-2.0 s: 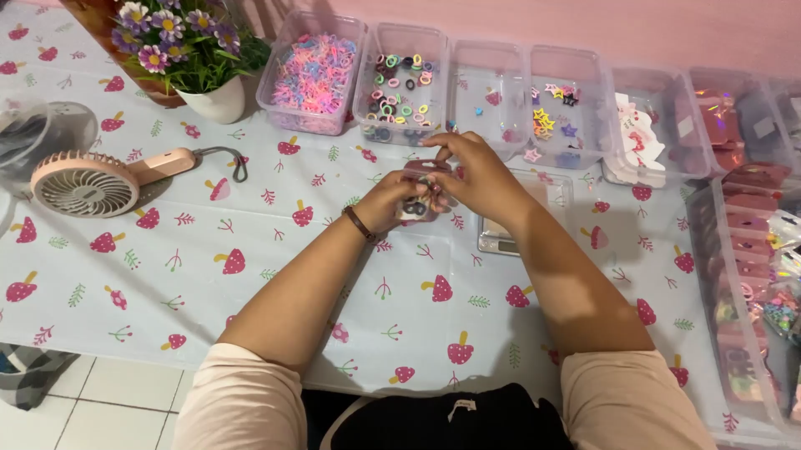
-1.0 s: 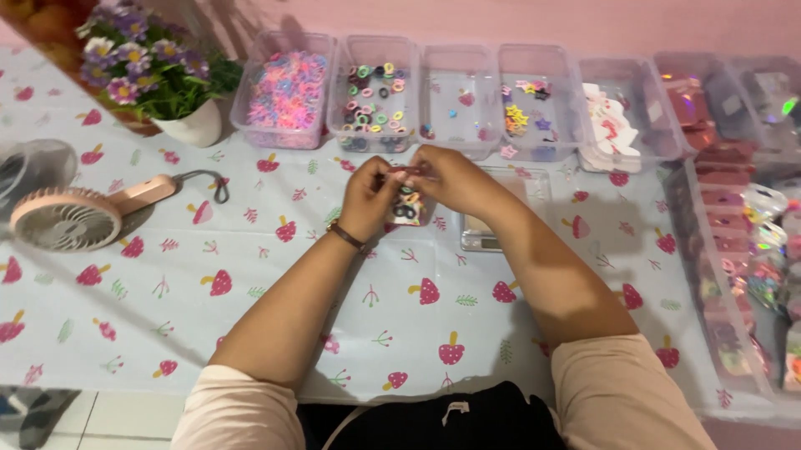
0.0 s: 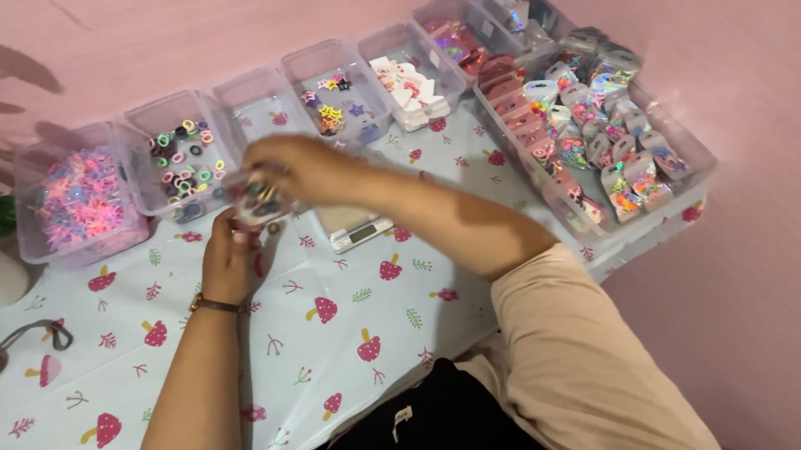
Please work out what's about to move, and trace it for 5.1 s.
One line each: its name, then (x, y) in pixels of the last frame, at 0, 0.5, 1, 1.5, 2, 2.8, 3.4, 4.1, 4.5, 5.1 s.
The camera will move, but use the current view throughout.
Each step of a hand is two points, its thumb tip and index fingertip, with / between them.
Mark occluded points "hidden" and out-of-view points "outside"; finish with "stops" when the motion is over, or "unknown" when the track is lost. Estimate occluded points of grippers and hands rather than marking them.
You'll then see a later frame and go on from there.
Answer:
pink pouch filled with hair ties: (260, 198) (531, 70) (586, 194) (569, 178) (547, 158) (546, 149) (551, 166) stops
left hand: (236, 226)/(240, 212) (220, 228)/(258, 225) (232, 226)/(264, 228) (231, 230)/(263, 230) (230, 229)/(263, 230) (242, 227)/(264, 230) (274, 201)/(286, 196) (331, 236)/(295, 197) (335, 248)/(291, 197) (338, 249)/(288, 191)
right hand: (256, 182)/(247, 174) (560, 75)/(553, 44) (612, 205)/(591, 198) (579, 217)/(563, 185) (549, 188)/(558, 124) (541, 160)/(561, 107) (396, 145)/(385, 143) (382, 194)/(382, 160) (382, 183)/(380, 159) (379, 178)/(375, 159)

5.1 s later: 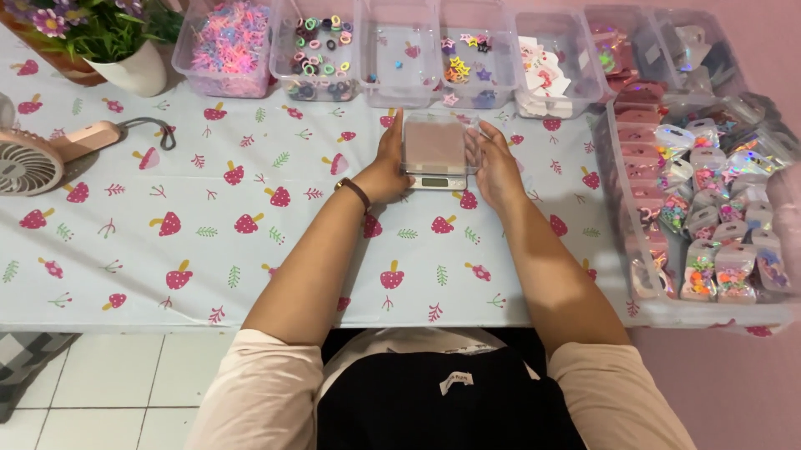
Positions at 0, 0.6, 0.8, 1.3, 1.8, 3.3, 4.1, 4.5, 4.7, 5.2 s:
pink holographic zip pouch: hidden hidden hidden hidden hidden hidden hidden hidden (613, 37) outside
left hand: (412, 180)/(399, 107) (421, 184)/(395, 107) (411, 157)/(388, 111) (402, 132)/(391, 111) (388, 128)/(386, 115) (398, 132)/(385, 113) (393, 91)/(400, 95) (396, 63)/(405, 64) (402, 41)/(414, 43) (394, 18)/(418, 17)
right hand: (479, 139)/(484, 121) (479, 138)/(482, 121) (479, 137)/(481, 121) (480, 135)/(482, 119) (486, 134)/(484, 121) (530, 125)/(539, 109) (634, 51)/(632, 51) (606, 60)/(623, 44) (625, 50)/(634, 40) outside

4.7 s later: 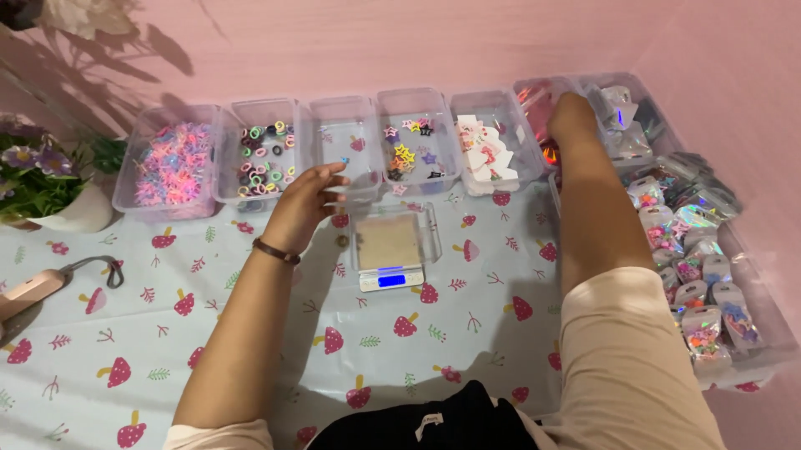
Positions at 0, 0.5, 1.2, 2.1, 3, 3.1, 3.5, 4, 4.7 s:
pink holographic zip pouch: (541, 112) (480, 68) (347, 216) (358, 258) (335, 204) (335, 203) (330, 203) (335, 206) (355, 224)
white thank-you card: hidden hidden hidden hidden hidden hidden (465, 140) (462, 105) (365, 194)
left hand: (327, 172)/(341, 167) (310, 165)/(336, 154) (324, 178)/(367, 185) (371, 235)/(382, 228) (313, 172)/(358, 189) (307, 170)/(359, 190) (312, 168)/(356, 189) (317, 171)/(360, 189) (346, 188)/(386, 209)
right hand: (554, 123)/(560, 112) (489, 103)/(502, 95) (376, 185)/(372, 177) (365, 244)/(374, 245) (461, 149)/(480, 137) (455, 151)/(479, 136) (451, 149)/(474, 138) (476, 109)/(478, 96) (381, 184)/(377, 174)

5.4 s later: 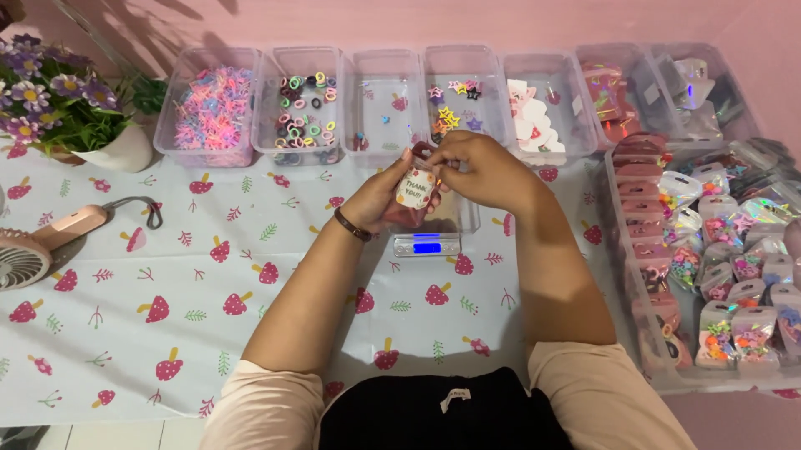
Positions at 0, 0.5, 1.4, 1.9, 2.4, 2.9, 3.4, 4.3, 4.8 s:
pink holographic zip pouch: (414, 188) (409, 179) (308, 196) (305, 198) (301, 195) (300, 194) (302, 194) stops
white thank-you card: (416, 189) (404, 187) (308, 204) (306, 206) (302, 199) (301, 202) stops
bunch of pastel star clips: hidden hidden hidden hidden hidden (203, 98) (206, 87) (397, 177) (417, 199)
left hand: (409, 151)/(440, 184) (393, 140)/(438, 163) (281, 167)/(326, 175) (287, 169)/(318, 167) (279, 162)/(317, 174) (275, 166)/(312, 165) (277, 166)/(317, 170) (287, 167)/(325, 168) (280, 173)/(323, 171)
right hand: (441, 171)/(425, 166) (458, 144)/(444, 137) (363, 140)/(361, 143) (242, 116)/(235, 114) (231, 129)/(215, 114) (211, 104)/(205, 100) (200, 83)/(204, 74) (402, 179)/(401, 165) (424, 183)/(419, 175)

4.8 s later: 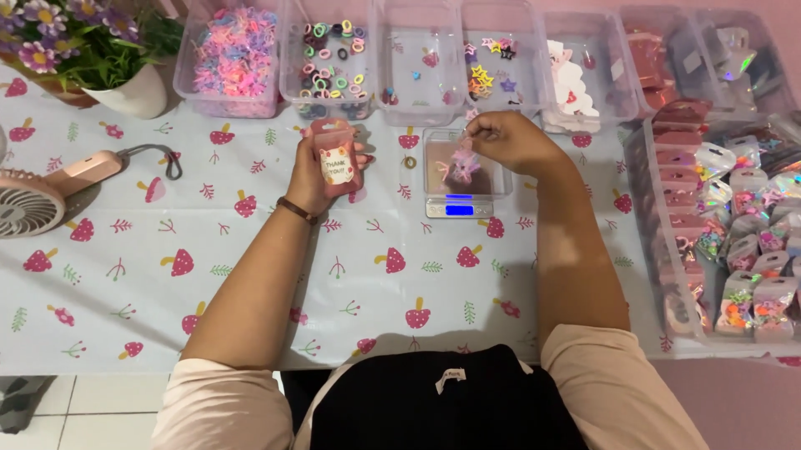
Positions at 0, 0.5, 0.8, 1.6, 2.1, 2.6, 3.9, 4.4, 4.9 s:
right hand: (470, 144)/(464, 135) (483, 135)/(475, 129) (484, 135)/(477, 130) (489, 152)/(468, 148) (496, 143)/(471, 135) (502, 137)/(478, 126) (480, 126)/(475, 128) (487, 122)/(482, 126) (463, 90)/(458, 95)

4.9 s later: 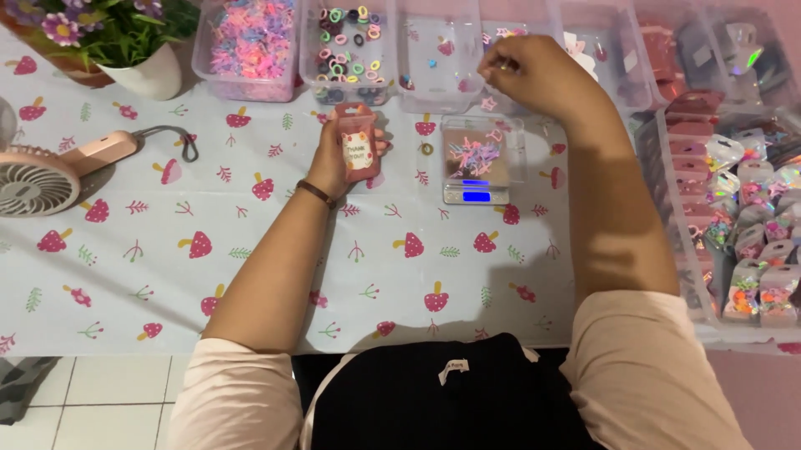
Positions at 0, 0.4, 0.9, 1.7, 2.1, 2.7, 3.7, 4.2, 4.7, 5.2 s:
small bunch of pastel star clips: hidden hidden hidden (248, 30) (248, 23) (377, 48) (494, 138) (503, 128) stops
right hand: (490, 72)/(484, 78) (346, 49)/(325, 48) (271, 52)/(234, 35) (244, 22)/(234, 24) (240, 12)/(234, 7) (371, 39)/(369, 32) (504, 136)/(488, 124) (509, 125)/(500, 120) (500, 131)/(490, 121) (517, 126)/(492, 118)

